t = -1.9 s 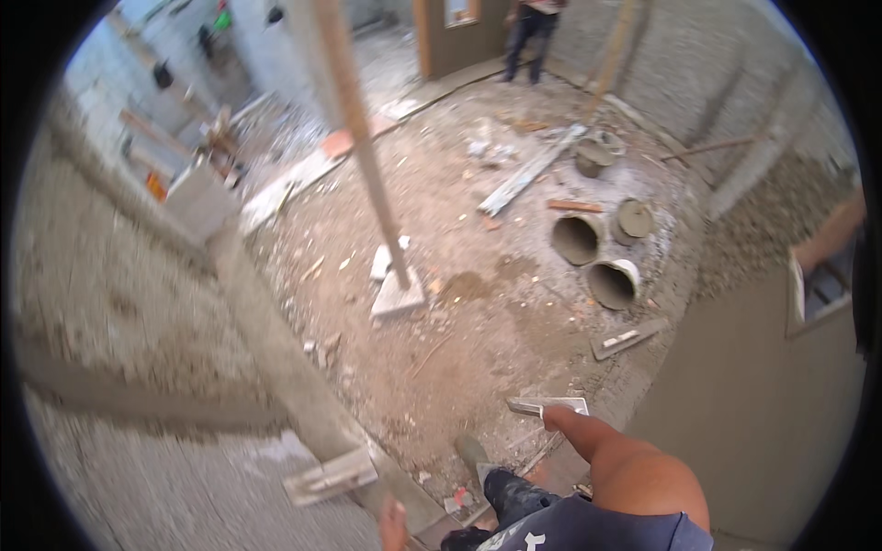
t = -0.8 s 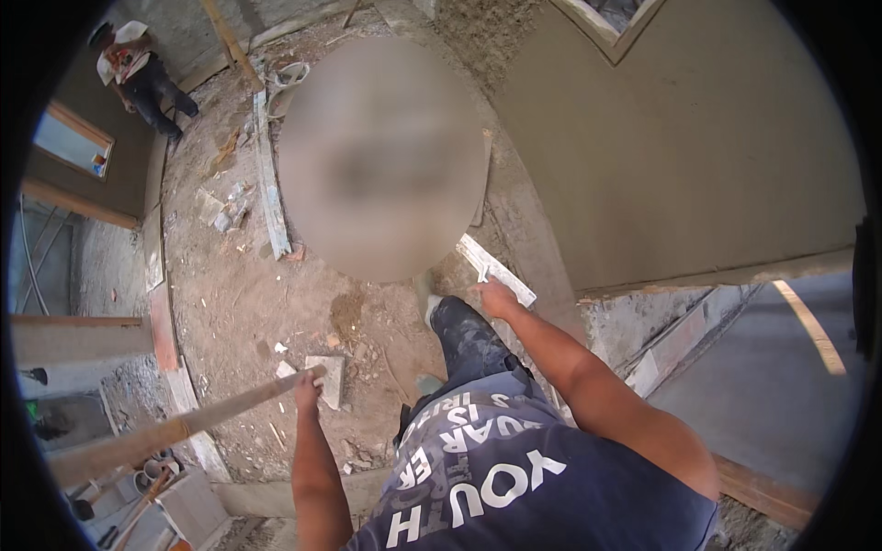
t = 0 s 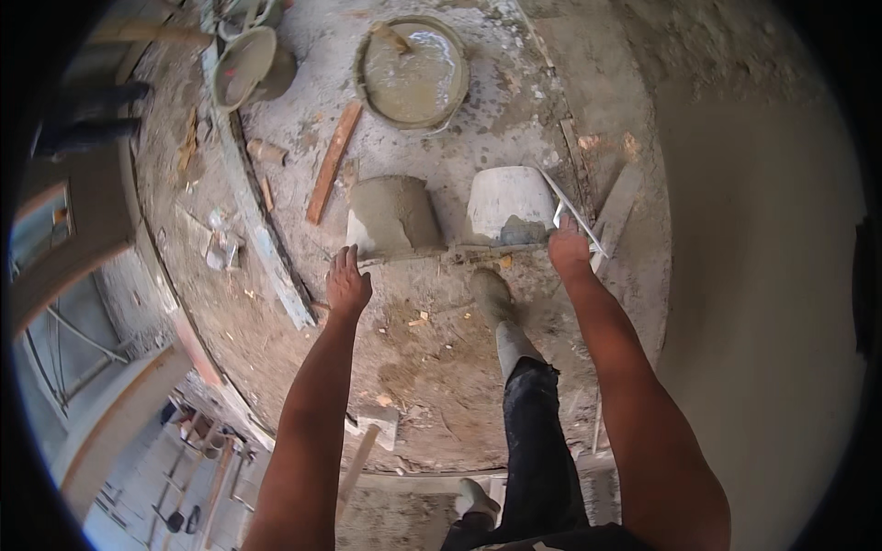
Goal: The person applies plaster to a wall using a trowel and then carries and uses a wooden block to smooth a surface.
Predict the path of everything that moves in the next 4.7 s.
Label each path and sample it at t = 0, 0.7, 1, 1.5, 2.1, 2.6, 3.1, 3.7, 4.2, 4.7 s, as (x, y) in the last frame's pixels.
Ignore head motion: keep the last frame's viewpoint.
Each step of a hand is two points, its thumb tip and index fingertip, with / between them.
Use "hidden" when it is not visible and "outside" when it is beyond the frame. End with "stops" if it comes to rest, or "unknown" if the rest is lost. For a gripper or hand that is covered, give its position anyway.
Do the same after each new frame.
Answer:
metal plastering trowel: (575, 215) (694, 396) (688, 541) outside (529, 544) (514, 538) (606, 515) (691, 475) (748, 432) (778, 412)
grey cement-coated bucket: (394, 218) (407, 335) (406, 389) (423, 463) (418, 452) (636, 486) (694, 515) (769, 429) (809, 379) (820, 374)
white cement-stained bucket: (510, 209) (600, 388) (585, 542) (438, 473) (427, 451) (643, 498) (697, 528) (773, 435) (813, 384) (823, 379)
left hand: (366, 273)/(356, 250) (349, 367)/(345, 350) (346, 434)/(342, 415) (342, 517)/(370, 502) (414, 498)/(421, 472) (646, 521)/(644, 504) (715, 526)/(714, 517) (790, 441)/(785, 434) (827, 383)/(823, 379) (835, 366)/(832, 365)
right hand: (556, 238)/(561, 232) (636, 411)/(641, 415) outside/(623, 540) outside/(534, 543) outside/(440, 543) (513, 532)/(507, 530) (577, 521)/(576, 518) (689, 478)/(685, 478) (747, 430)/(743, 429) (772, 404)/(768, 405)

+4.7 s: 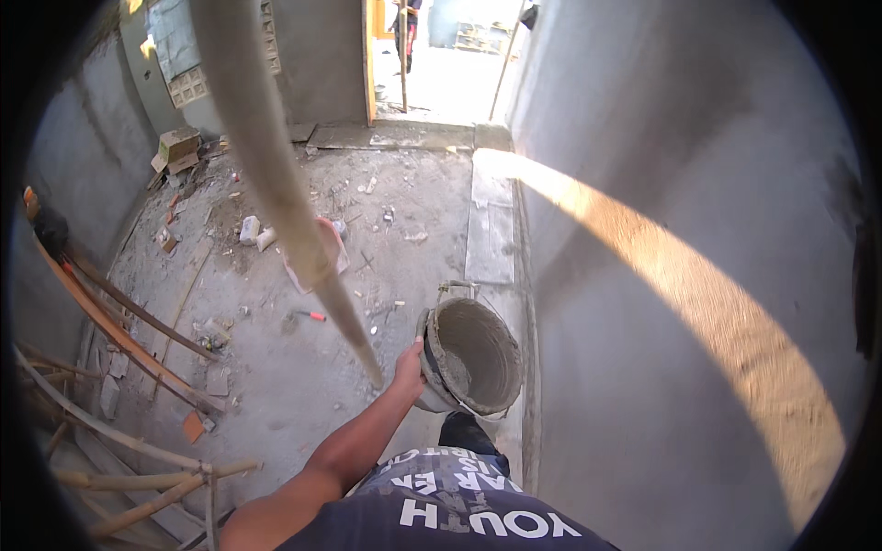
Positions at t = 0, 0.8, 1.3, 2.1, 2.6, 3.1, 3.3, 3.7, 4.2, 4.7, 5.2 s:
metal plastering trowel: (549, 453) (553, 282) (454, 191) (328, 220) (324, 157) (439, 127) (479, 141) (489, 141) (469, 122) (456, 136) (444, 137)
grey cement-coated bucket: (469, 358) (375, 259) (329, 292) (343, 303) stops
white cement-stained bucket: (474, 354) (375, 256) (327, 286) (341, 294) stops
pink plastic dustpan scoop: (317, 253) (317, 253) (317, 253) (310, 249) (330, 169) (380, 177) (360, 156) (372, 153) (386, 160) (382, 183) (351, 176)
left hand: (420, 339)/(429, 342) (364, 260)/(348, 271) (323, 309)/(326, 319) (377, 322)/(383, 329) (313, 201)/(296, 193) (345, 167)/(340, 166) (359, 149)/(357, 158) (375, 145)/(375, 153) (385, 144)/(381, 151) (374, 161)/(372, 169) (355, 164)/(353, 172)
right hand: (512, 486)/(519, 485) (551, 293)/(559, 294) (455, 206)/(453, 205) (327, 231)/(329, 230) (340, 161)/(333, 162) (436, 134)/(440, 128) (479, 143)/(482, 143) (486, 145)/(489, 146) (467, 126)/(470, 125) (457, 140)/(458, 140) (447, 140)/(447, 138)

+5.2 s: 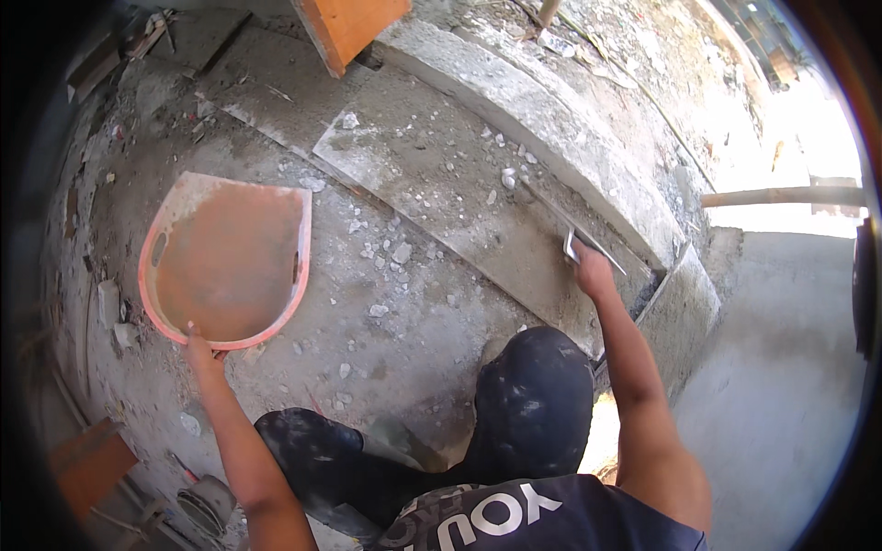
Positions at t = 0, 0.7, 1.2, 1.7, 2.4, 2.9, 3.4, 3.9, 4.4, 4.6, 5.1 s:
metal plastering trowel: (572, 229) (548, 167) (528, 241) (438, 240) (453, 108) (419, 149) (343, 190) (467, 254) (628, 421) (559, 473) (615, 381)
pink plastic dustpan scoop: (227, 262) (233, 269) (222, 283) (212, 282) (192, 306) (186, 323) (175, 338) (210, 274) (521, 278) (553, 300) (567, 301)
left hand: (191, 319)/(196, 326) (196, 326)/(208, 327) (187, 340)/(200, 339) (185, 338)/(195, 339) (175, 366)/(182, 368) (171, 383)/(182, 382) (164, 399)/(174, 397) (182, 346)/(184, 343) (438, 252)/(442, 229) (500, 258)/(506, 241) (524, 250)/(524, 234)
right hand: (569, 257)/(576, 244) (538, 193)/(544, 182) (513, 264)/(520, 254) (451, 266)/(450, 250) (435, 139)/(444, 131) (404, 177)/(414, 168) (364, 213)/(359, 201) (464, 292)/(467, 277) (613, 425)/(606, 430) (554, 473)/(544, 474) (602, 374)/(601, 374)

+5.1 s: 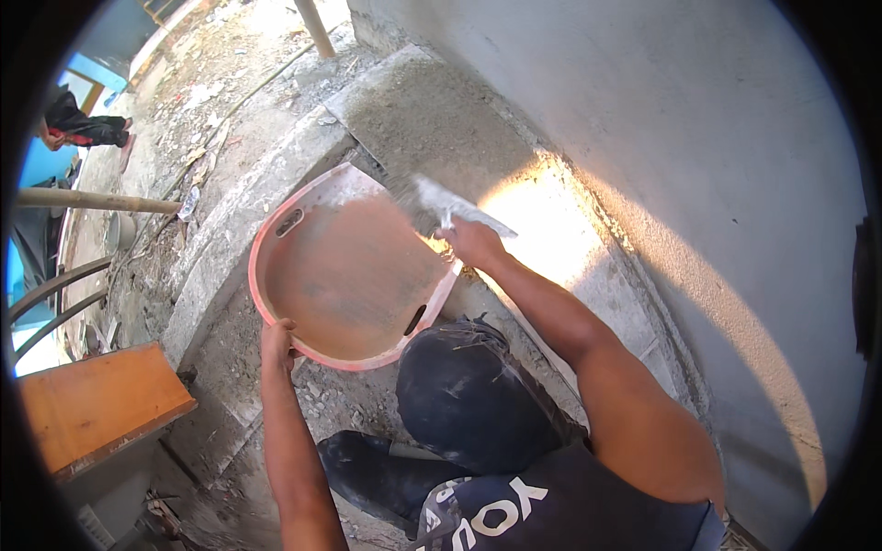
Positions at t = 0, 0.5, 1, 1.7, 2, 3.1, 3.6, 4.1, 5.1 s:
metal plastering trowel: (463, 208) (481, 184) (498, 117) (450, 100) (441, 149) (446, 190) (453, 177) (437, 220) (365, 257)
pink plastic dustpan scoop: (353, 270) (360, 284) (350, 274) (358, 270) (352, 263) (360, 260) (326, 329) (349, 430) (388, 402)
left hand: (291, 322)/(288, 311) (313, 354)/(310, 343) (291, 330)/(294, 327) (299, 318)/(294, 308) (287, 303)/(285, 294) (304, 312)/(303, 301) (327, 412)/(315, 395) (372, 497)/(363, 487) (411, 469)/(402, 462)
right hand: (442, 232)/(456, 221) (472, 208)/(486, 201) (482, 138)/(497, 136) (444, 120)/(455, 116) (449, 170)/(456, 161) (431, 213)/(448, 212) (434, 204)/(446, 198) (421, 244)/(433, 239) (344, 280)/(363, 274)

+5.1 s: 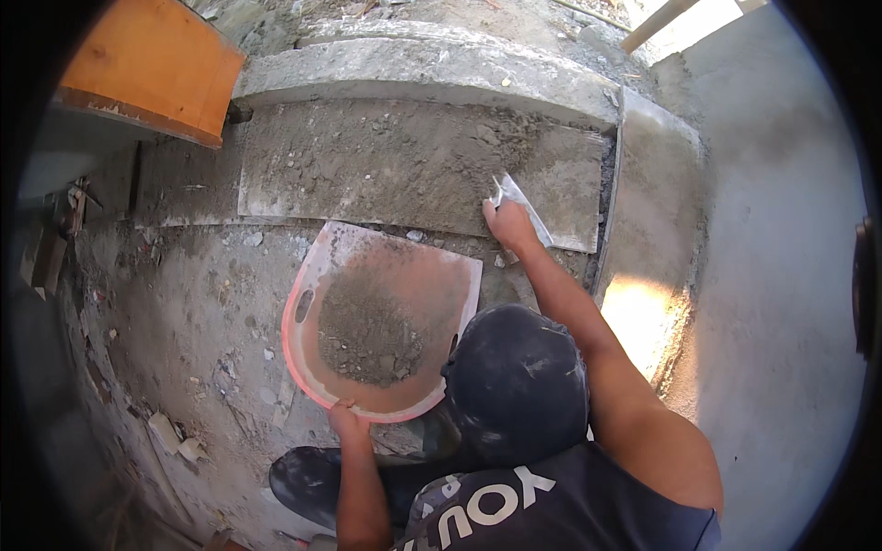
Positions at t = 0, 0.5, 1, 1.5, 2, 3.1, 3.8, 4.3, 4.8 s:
metal plastering trowel: (521, 209) (567, 177) (539, 161) (578, 167) (555, 144) (414, 184) (381, 107) (305, 98) (281, 128)
pink plastic dustpan scoop: (380, 321) (380, 317) (341, 311) (332, 304) (332, 304) (330, 306) (330, 305) (326, 302) (321, 312)
left hand: (352, 399)/(345, 383) (349, 399)/(342, 384) (313, 389)/(304, 382) (312, 273)/(306, 261) (474, 297)/(474, 290) (353, 384)/(338, 387) (331, 391)/(313, 382) stops
right hand: (487, 204)/(499, 216) (538, 184)/(552, 190) (531, 183)/(543, 177) (590, 200)/(591, 187) (541, 166)/(557, 171) (406, 208)/(423, 203) (380, 130)/(399, 130) (311, 121)/(328, 120) (286, 138)/(300, 130)

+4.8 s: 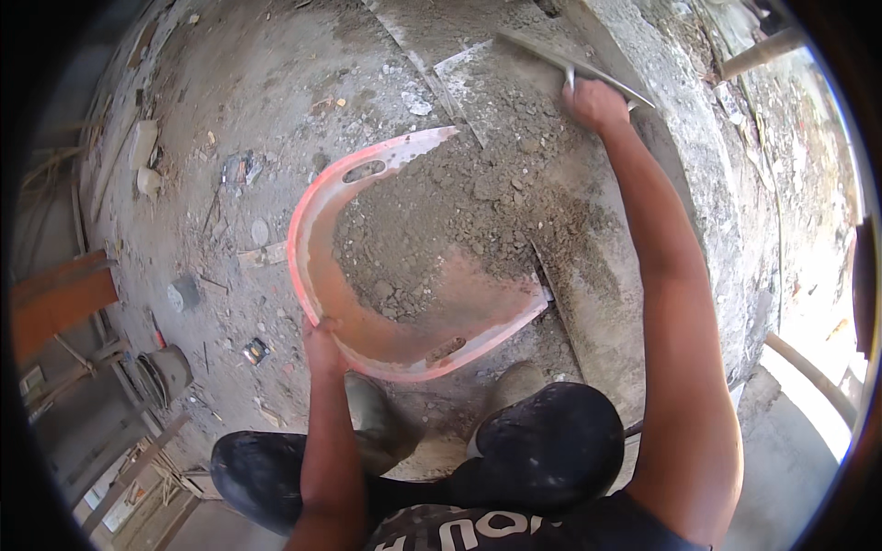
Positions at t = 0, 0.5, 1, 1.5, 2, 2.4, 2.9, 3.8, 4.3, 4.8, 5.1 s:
metal plastering trowel: (575, 70) (607, 243) (493, 249) (626, 247) (552, 243) (568, 319) (664, 291) outside (472, 15) outside outside
pink plastic dustpan scoop: (413, 256) (422, 260) (408, 265) (390, 264) (350, 216) (271, 87) (292, 66) (292, 66) (292, 66) (291, 63) (284, 47)
left hand: (337, 321)/(328, 293) (333, 319)/(327, 291) (337, 316)/(332, 288) (336, 332)/(335, 311) (339, 307)/(340, 294) (245, 173)/(240, 168) (295, 240)/(268, 230) (310, 366)/(296, 359) (206, 214)/(213, 215) (241, 151)/(242, 148) (232, 113)/(235, 105)
right hand: (571, 85)/(582, 93) (562, 234)/(572, 246) (484, 270)/(501, 271) (587, 257)/(590, 264) (527, 279)/(537, 296) (553, 363)/(562, 372) (643, 360)/(673, 349) (415, 35)/(445, 17) (465, 31)/(489, 34) (437, 6)/(465, 10) outside/(469, 4)

